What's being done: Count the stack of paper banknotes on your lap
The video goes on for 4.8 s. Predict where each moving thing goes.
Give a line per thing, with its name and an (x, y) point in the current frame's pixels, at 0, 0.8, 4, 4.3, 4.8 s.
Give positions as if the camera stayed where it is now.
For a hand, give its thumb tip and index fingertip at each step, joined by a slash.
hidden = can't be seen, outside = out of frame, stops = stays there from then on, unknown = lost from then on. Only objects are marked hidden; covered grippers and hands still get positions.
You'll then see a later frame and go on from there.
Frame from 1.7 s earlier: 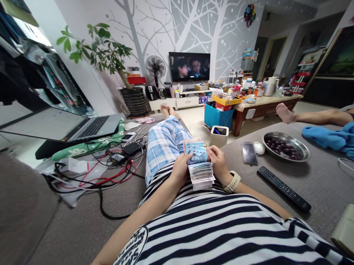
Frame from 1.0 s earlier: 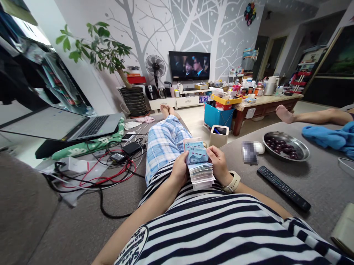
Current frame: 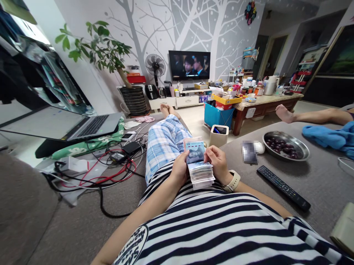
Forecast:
right hand: (207, 148)/(206, 157) (205, 148)/(208, 157) (216, 140)/(211, 151) (208, 144)/(214, 153) (205, 148)/(210, 156)

